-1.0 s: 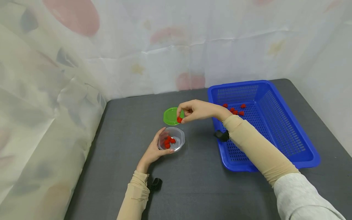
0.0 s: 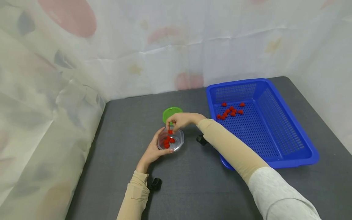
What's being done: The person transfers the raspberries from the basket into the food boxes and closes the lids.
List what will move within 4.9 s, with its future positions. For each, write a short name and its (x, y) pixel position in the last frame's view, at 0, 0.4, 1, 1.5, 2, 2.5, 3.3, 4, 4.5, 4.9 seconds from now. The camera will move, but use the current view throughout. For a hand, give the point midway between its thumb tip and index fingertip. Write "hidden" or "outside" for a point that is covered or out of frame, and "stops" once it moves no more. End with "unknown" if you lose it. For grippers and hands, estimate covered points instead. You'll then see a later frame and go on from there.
right hand: (167, 132) (167, 134) (167, 133) (167, 133) (166, 131) (170, 121) (197, 108) (214, 107) (216, 113) (216, 113)

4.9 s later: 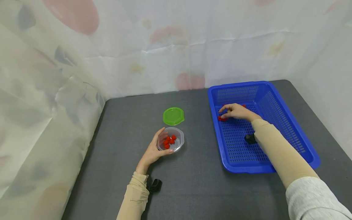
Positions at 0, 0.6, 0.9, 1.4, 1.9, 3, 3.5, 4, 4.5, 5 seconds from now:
red raspberry: (219, 119) (219, 119) (220, 119) (221, 120) (221, 121) (223, 114) (223, 110) (214, 106) (198, 107) (181, 110)
right hand: (217, 114) (217, 117) (217, 119) (218, 120) (218, 121) (221, 114) (220, 110) (212, 106) (196, 107) (178, 110)

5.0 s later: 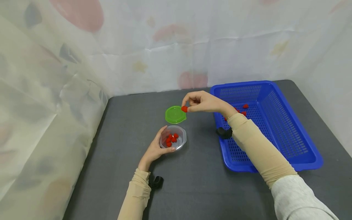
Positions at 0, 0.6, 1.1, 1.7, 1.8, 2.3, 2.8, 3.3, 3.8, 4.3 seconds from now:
red raspberry: (184, 109) (169, 117) (167, 124) (171, 131) (172, 132) stops
right hand: (181, 109) (166, 117) (164, 124) (168, 131) (168, 131) (168, 132) (168, 132) (168, 133) (169, 126) unknown

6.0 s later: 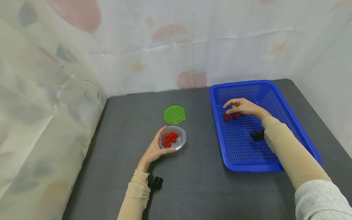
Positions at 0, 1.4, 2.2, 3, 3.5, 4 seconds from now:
red raspberry: (226, 119) (226, 119) (226, 119) (227, 115) (225, 111) hidden
right hand: (222, 110) (222, 117) (222, 119) (223, 116) (222, 111) unknown

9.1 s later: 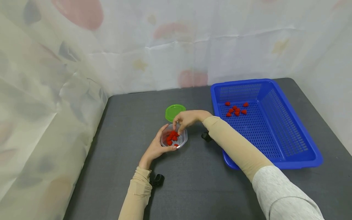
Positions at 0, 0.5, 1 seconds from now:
right hand: (172, 132) (174, 124) unknown

